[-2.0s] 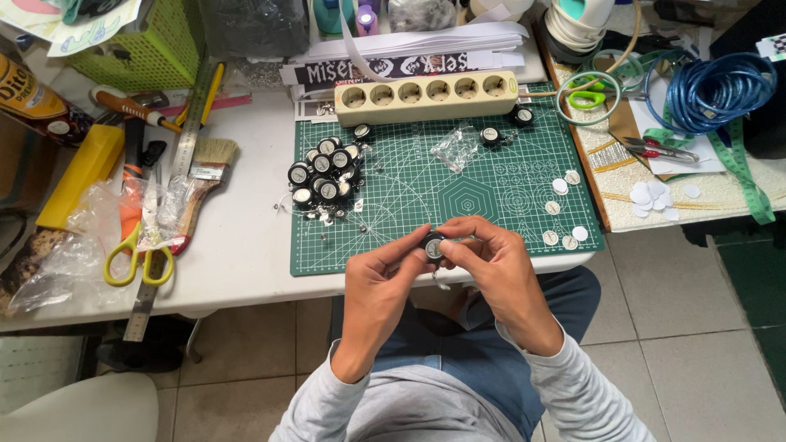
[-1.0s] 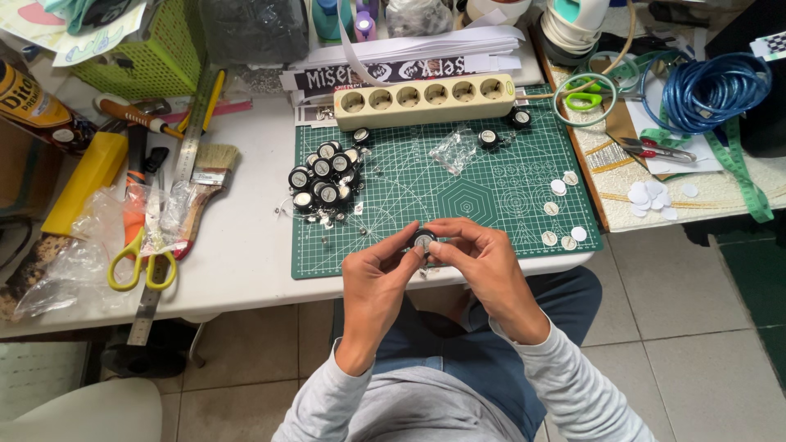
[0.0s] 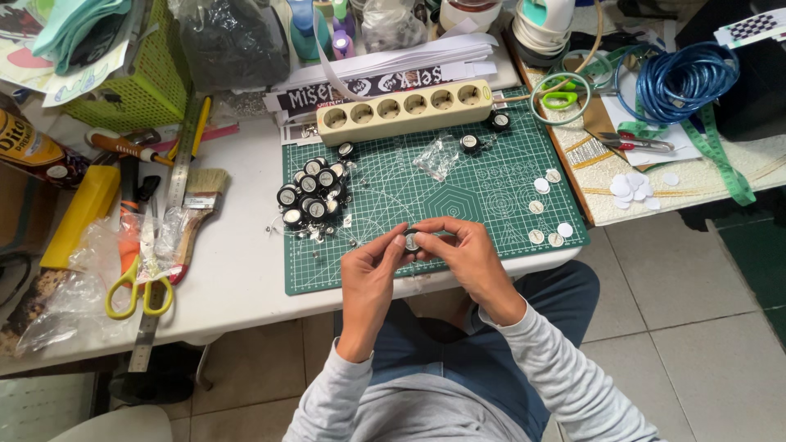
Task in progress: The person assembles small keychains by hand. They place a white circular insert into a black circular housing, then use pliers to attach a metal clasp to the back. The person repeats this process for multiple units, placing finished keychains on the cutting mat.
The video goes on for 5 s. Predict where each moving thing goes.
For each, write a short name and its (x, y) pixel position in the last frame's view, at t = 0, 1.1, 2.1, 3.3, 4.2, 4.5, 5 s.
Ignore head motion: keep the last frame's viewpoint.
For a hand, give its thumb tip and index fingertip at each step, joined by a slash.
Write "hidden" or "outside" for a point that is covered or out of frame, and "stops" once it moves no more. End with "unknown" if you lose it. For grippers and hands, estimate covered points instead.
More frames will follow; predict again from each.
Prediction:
black badge reel with white label: (411, 241) (403, 240) (287, 214) (304, 190) stops
black round badge reel: (469, 144) (469, 144) (469, 144) (440, 278) (422, 254) (427, 252) (429, 262)
red-handled thread snips: (634, 144) (634, 144) (634, 144) (634, 144) (668, 116) (634, 130) (501, 259)
round white label sticker: (469, 141) (469, 141) (469, 141) (441, 278) (422, 255) (427, 253) (429, 263)
left hand: (403, 242)/(404, 226) (402, 243)/(400, 227) (300, 192)/(294, 180) (433, 267)/(452, 260) (392, 243)/(414, 227) (399, 248)/(409, 223) (403, 257)/(414, 231)
right hand: (419, 239)/(412, 228) (412, 238)/(406, 232) (436, 233)/(433, 221) (465, 283)/(440, 252) (684, 105)/(683, 106) (657, 121)/(651, 143) (486, 266)/(470, 237)

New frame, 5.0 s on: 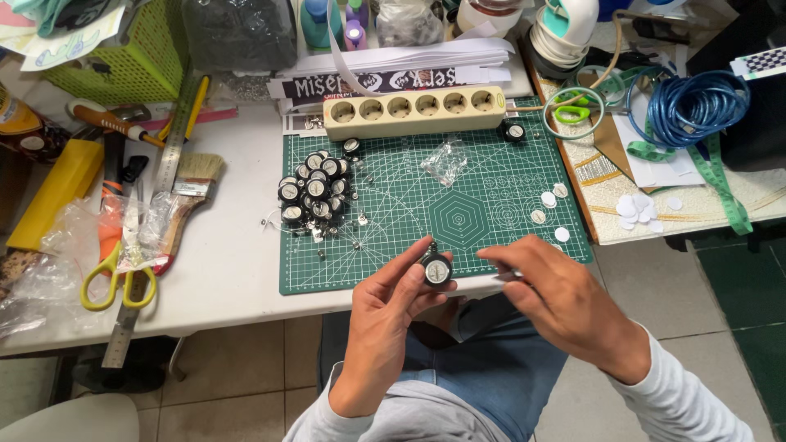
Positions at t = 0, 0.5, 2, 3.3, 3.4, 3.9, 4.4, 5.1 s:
black round badge reel: (436, 270) (443, 282) (449, 291) (450, 293) stops
red-handled thread snips: (521, 277) (484, 285) (480, 289) (478, 289) (478, 289) (479, 289) (479, 288) (479, 282)
round white label sticker: (436, 271) (443, 284) (449, 292) (450, 294) stops
left hand: (417, 267)/(428, 239) (424, 278)/(441, 254) (434, 282)/(451, 263) (436, 281)/(455, 265) (436, 282)/(454, 266) (438, 281)/(455, 266) (439, 284)/(456, 267) (440, 285)/(453, 261)
right hand: (504, 283)/(489, 252) (478, 298)/(472, 265) (475, 302)/(471, 274) (477, 300)/(471, 276) (476, 300)/(470, 276) (477, 300)/(472, 276) (478, 298)/(475, 277) (477, 293)/(476, 271)

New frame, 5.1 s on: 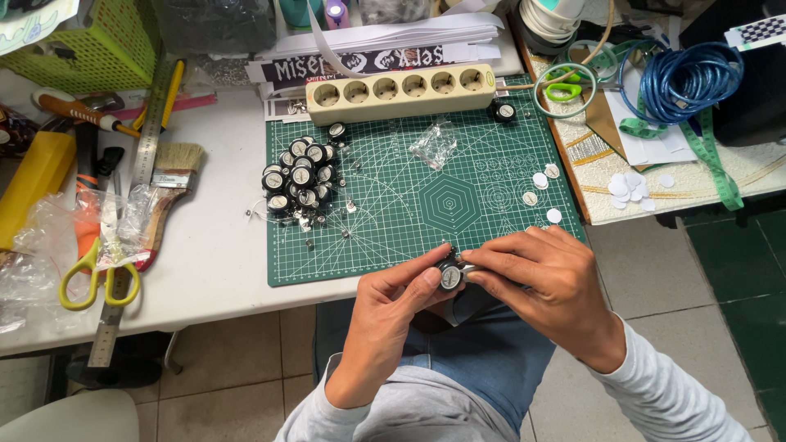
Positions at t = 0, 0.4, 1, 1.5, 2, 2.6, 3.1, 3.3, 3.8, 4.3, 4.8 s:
right hand: (472, 281)/(470, 258) (471, 280)/(469, 256) (470, 276)/(468, 256) (471, 278)/(466, 254) (479, 278)/(465, 248) (478, 278)/(467, 254) (474, 280)/(465, 258) (475, 281)/(465, 257) (476, 283)/(463, 262) (476, 285)/(458, 271) (470, 295)/(453, 273)

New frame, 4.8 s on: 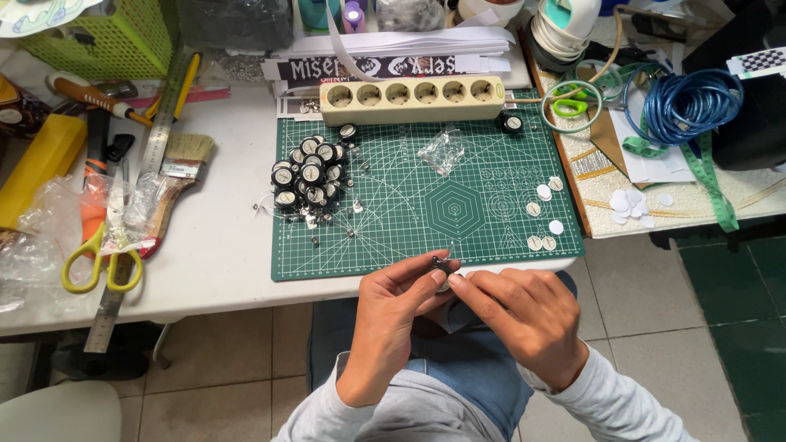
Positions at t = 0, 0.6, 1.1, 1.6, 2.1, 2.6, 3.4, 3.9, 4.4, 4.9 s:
black round badge reel: (442, 277) (438, 274) (436, 273) (430, 273) (428, 263) (435, 257) (434, 255) (433, 257) (436, 256) (441, 257)
red-handled thread snips: hidden (471, 279) (472, 280) (585, 183) (609, 151) (628, 166) stops
round white label sticker: (443, 285) hidden hidden (432, 277) (429, 267) (438, 265) (434, 265) (432, 264) (435, 265) (441, 267)
left hand: (437, 272)/(446, 252) (435, 274)/(441, 252) (434, 274)/(439, 253) (430, 268)/(435, 249) (422, 259)/(432, 240) (430, 258)/(437, 237) (428, 258)/(434, 234) (420, 254)/(434, 234) (430, 260)/(435, 234) (432, 266)/(436, 235)
right hand: (474, 300)/(458, 277) (465, 299)/(454, 284) (454, 300)/(452, 283) (580, 197)/(581, 174) (613, 140)/(621, 130) (443, 278)/(444, 252) (444, 278)/(441, 258) (440, 278)/(445, 261) (444, 268)/(452, 257) (452, 264)/(457, 257)

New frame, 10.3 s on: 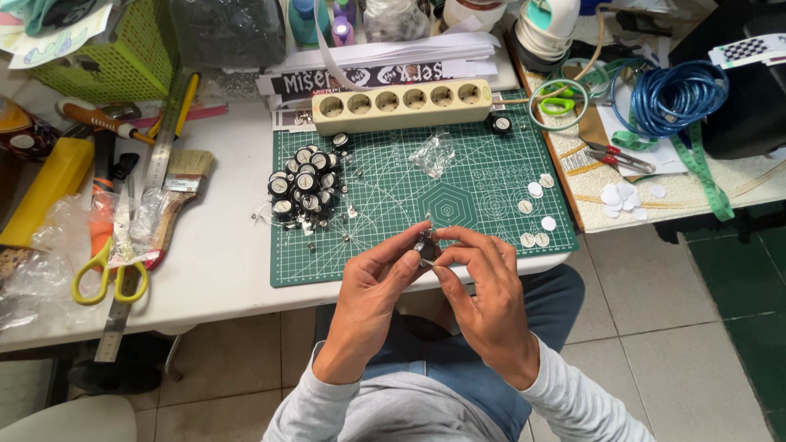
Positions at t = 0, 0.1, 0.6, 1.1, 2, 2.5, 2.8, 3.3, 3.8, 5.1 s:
black round badge reel: (426, 250) (425, 251) (424, 251) (400, 243) (431, 252) (393, 243) (399, 245) stops
round white label sticker: (427, 263) (426, 264) (426, 266) (450, 251) (481, 171) (443, 212) (434, 230) (424, 249) (422, 245) (417, 244)
left hand: (415, 256)/(425, 226) (415, 256)/(425, 225) (414, 255)/(425, 225) (380, 242)/(390, 213) (409, 269)/(391, 228) (383, 246)/(388, 228) (388, 245)/(389, 224) (412, 253)/(410, 246) stops
right hand: (436, 269)/(442, 260) (434, 272)/(440, 262) (433, 274)/(440, 264) (460, 257)/(456, 251) (443, 251)/(483, 182) (471, 234)/(454, 220) (459, 237)/(448, 232) (441, 251)/(434, 254) (440, 246)/(432, 239) (431, 246)/(441, 206)

